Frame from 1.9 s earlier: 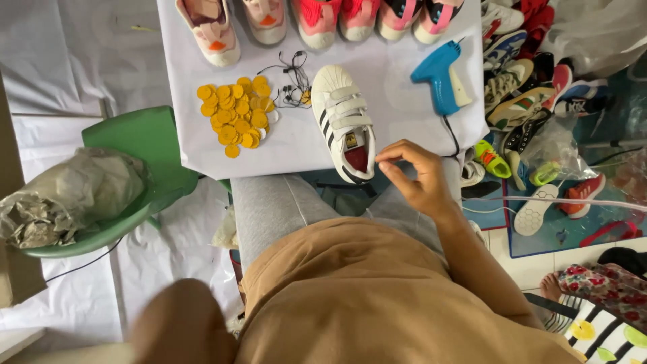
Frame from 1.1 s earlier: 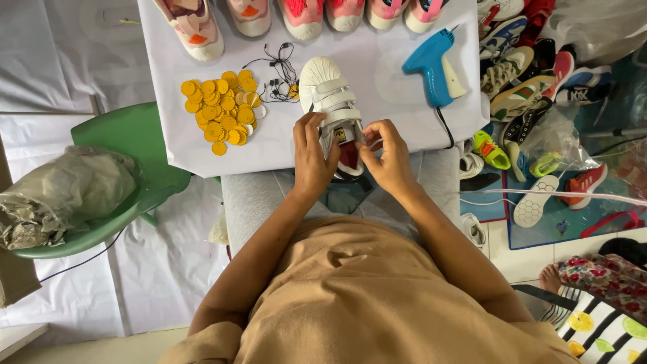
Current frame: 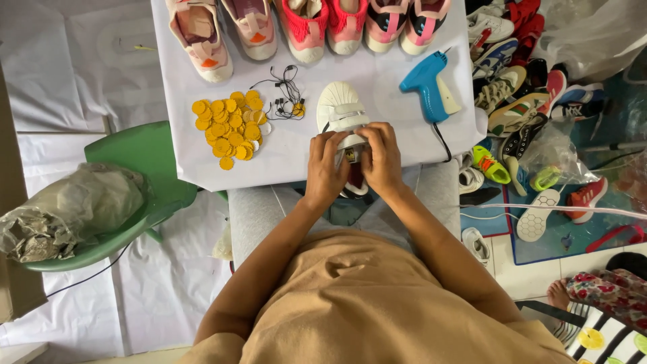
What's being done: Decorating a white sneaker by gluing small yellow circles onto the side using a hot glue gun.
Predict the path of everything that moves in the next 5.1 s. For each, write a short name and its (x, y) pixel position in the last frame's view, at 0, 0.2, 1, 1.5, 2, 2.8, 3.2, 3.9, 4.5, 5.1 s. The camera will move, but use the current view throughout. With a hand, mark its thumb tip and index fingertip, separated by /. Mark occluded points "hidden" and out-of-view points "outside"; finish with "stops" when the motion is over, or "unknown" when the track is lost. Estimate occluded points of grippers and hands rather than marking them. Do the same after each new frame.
left hand: (342, 150)/(348, 131) (350, 147)/(345, 129) (348, 149)/(345, 148) (347, 145)/(348, 154) (347, 145)/(349, 152) (350, 146)/(349, 146) (351, 143)/(352, 141) (349, 145)/(357, 131) (341, 143)/(341, 121) (359, 151)/(341, 122)
right hand: (371, 146)/(355, 133) (378, 145)/(361, 130) (375, 143)/(362, 133) (374, 141)/(362, 134) (375, 141)/(362, 134) (355, 153)/(354, 133) (352, 146)/(352, 133) (418, 125)/(407, 124) (336, 145)/(328, 137) (344, 138)/(348, 131)

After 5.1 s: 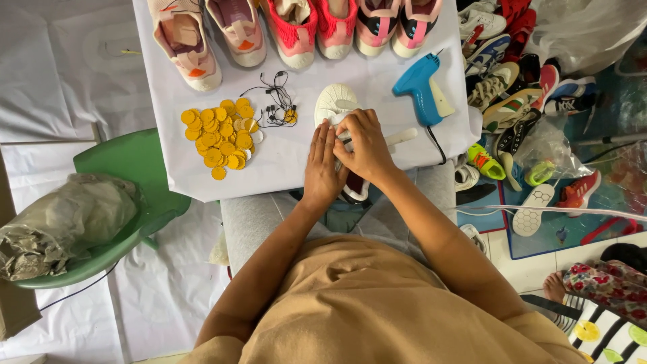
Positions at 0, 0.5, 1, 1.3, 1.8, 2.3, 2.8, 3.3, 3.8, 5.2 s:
white sneaker with black stripes: (342, 139) (341, 140) (341, 139) (343, 140) (344, 139) (349, 147) stops
left hand: (352, 154)/(333, 126) (348, 153)/(332, 125) (345, 154)/(335, 124) (342, 154)/(335, 124) (342, 155)/(336, 126) (356, 156)/(343, 141) (350, 129)/(335, 124) (350, 128)/(337, 126) (349, 129)/(338, 127) (326, 117)/(334, 128)
right hand: (336, 142)/(340, 135) (344, 138)/(344, 130) (347, 130)/(348, 128) (407, 109)/(399, 115) (379, 121)/(391, 111) (353, 115)/(355, 107) (369, 106)/(369, 107) (365, 108)/(365, 110) (360, 111)/(361, 108) (341, 125)/(340, 114)

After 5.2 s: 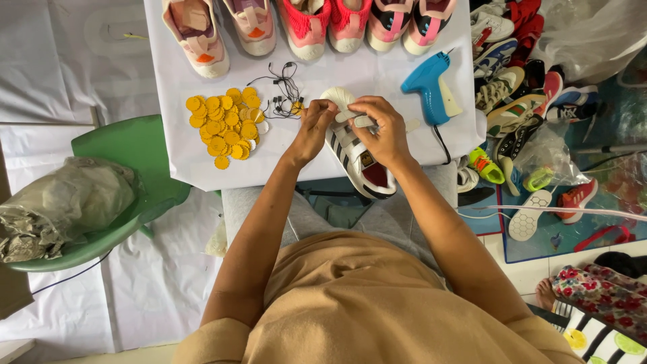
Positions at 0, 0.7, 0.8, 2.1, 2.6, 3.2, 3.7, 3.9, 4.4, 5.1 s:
left hand: (334, 110)/(340, 123) (340, 120)/(344, 120) (340, 120)/(344, 120) (361, 135)/(358, 124) (360, 136)/(360, 126) (354, 140)/(355, 127) (341, 119)/(351, 132) (342, 122)/(352, 128) (352, 140)/(354, 127) (352, 140)/(353, 129)
right hand: (348, 119)/(348, 108) (360, 119)/(356, 102) (366, 118)/(364, 98) (373, 117)/(374, 113) (371, 121)/(371, 117) (370, 125)/(378, 123) (370, 123)/(366, 124) stops

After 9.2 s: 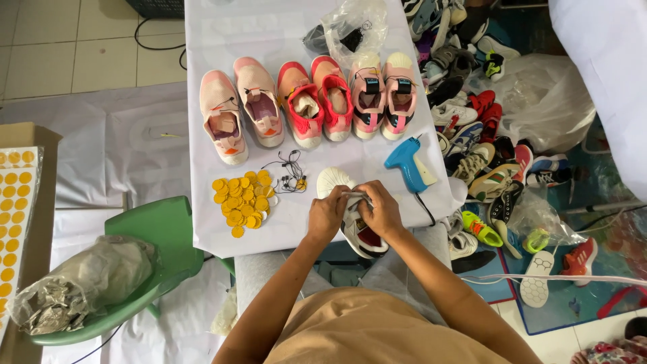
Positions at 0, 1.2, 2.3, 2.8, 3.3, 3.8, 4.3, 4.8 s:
right hand: (363, 199)/(356, 192) (358, 193)/(357, 192) (365, 193)/(354, 191) (364, 194)/(353, 191) (364, 194)/(354, 191) (363, 194)/(355, 191) (356, 199)/(355, 191) (364, 195)/(384, 163)

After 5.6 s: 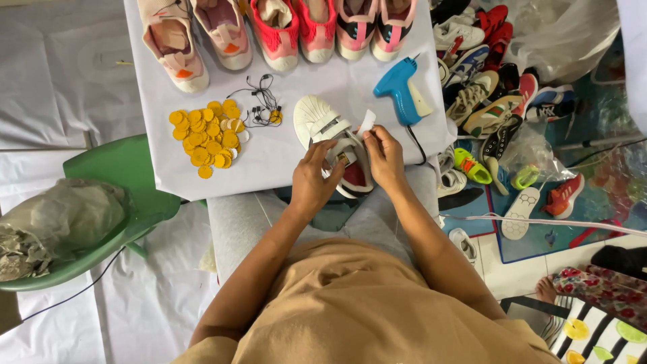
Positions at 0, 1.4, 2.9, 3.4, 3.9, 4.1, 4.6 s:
right hand: (365, 133)/(360, 137) (361, 147)/(355, 125) (362, 152)/(360, 127) (357, 155)/(353, 127) (357, 152)/(351, 125) (357, 152)/(350, 138) (360, 148)/(348, 143)

